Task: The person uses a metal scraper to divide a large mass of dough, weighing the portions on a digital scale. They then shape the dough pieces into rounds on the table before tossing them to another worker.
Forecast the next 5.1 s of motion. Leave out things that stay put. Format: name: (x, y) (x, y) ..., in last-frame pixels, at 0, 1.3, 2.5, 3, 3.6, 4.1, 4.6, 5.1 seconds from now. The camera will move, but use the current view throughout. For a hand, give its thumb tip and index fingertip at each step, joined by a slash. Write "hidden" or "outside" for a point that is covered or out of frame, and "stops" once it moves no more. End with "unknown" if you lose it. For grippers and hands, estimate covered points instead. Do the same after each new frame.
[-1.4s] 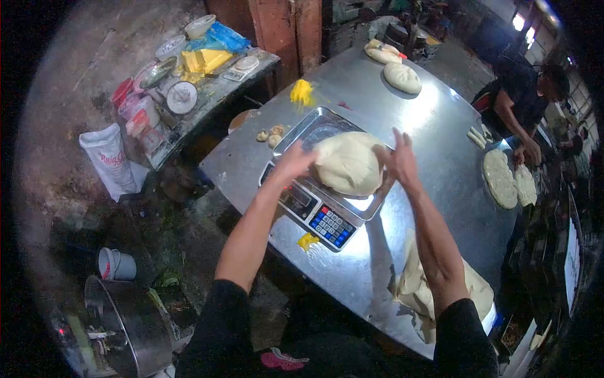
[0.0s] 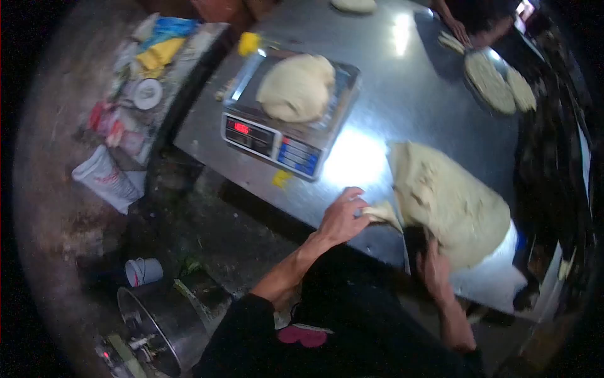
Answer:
metal dough scraper: (415, 248) (459, 241) (367, 129) (297, 111) (462, 195) (447, 205) stops
round dough portion: (296, 88) (296, 88) (300, 85) (298, 67) (294, 90) stops
left hand: (365, 212)/(365, 203) (421, 213)/(427, 195) (289, 92)/(301, 80) (282, 69)/(284, 67) (424, 200)/(427, 172) (304, 244)/(302, 228) (265, 222)/(264, 212) (287, 210)/(289, 193)
right hand: (419, 251)/(431, 234) (473, 239)/(477, 234) (374, 120)/(383, 115) (303, 100)/(311, 95) (473, 183)/(476, 184) (404, 119)/(408, 106) (320, 70)/(322, 59) (381, 95)/(382, 91)

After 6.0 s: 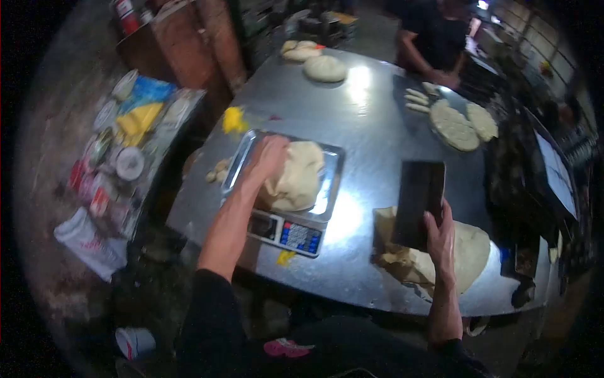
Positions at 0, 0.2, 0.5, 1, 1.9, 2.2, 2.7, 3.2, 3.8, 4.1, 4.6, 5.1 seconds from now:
metal dough scraper: (420, 204) (326, 164) (281, 221) (447, 240) (425, 242) (410, 243) stops
small dough piece: hidden (280, 151) (275, 122) hidden hidden hidden hidden hidden hidden hidden hidden hidden
left hand: (286, 152)/(286, 147) (280, 150)/(280, 146) (276, 124)/(275, 119) (417, 262)/(417, 244) (278, 287)/(276, 277) (310, 280)/(311, 274) (423, 242)/(423, 222) (398, 268)/(398, 244) (277, 285)/(276, 276) (271, 278)/(268, 267) (372, 262)/(373, 245) (411, 250)/(413, 226)
right hand: (428, 214)/(437, 197) (341, 164)/(348, 144) (306, 206)/(306, 181) (456, 242)/(461, 233) (296, 154)/(291, 139) (404, 215)/(406, 210) (425, 236)/(424, 233) (365, 223)/(359, 214) (326, 165)/(315, 159) (283, 154)/(282, 148) (401, 233)/(402, 227) (404, 265)/(402, 264)

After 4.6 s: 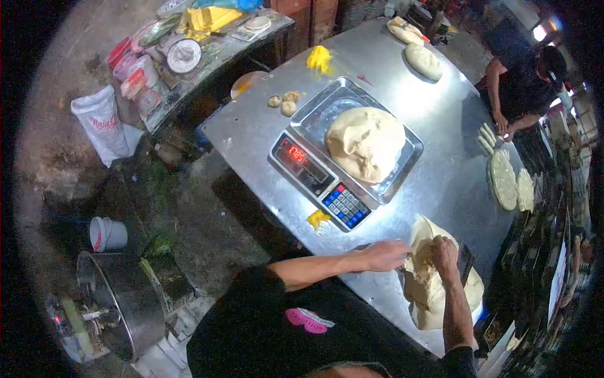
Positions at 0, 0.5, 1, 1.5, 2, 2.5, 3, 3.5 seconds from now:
small dough piece: hidden (430, 283) (473, 155) (473, 158) hidden hidden hidden hidden
small dough piece: hidden hidden hidden hidden hidden (409, 304) (411, 155) hidden
left hand: (402, 263)/(409, 248) (430, 268)/(442, 248) (398, 275)/(405, 257) (356, 240)/(359, 228) (384, 264)/(388, 254) (424, 265)/(432, 244) (376, 273)/(382, 258) (314, 176)/(318, 163)
right hand: (432, 248)/(435, 244) (431, 281)/(429, 279) (487, 156)/(485, 142) (487, 170)/(487, 156) (439, 240)/(441, 236) (420, 300)/(414, 297) (422, 158)/(416, 150) (442, 229)/(444, 225)

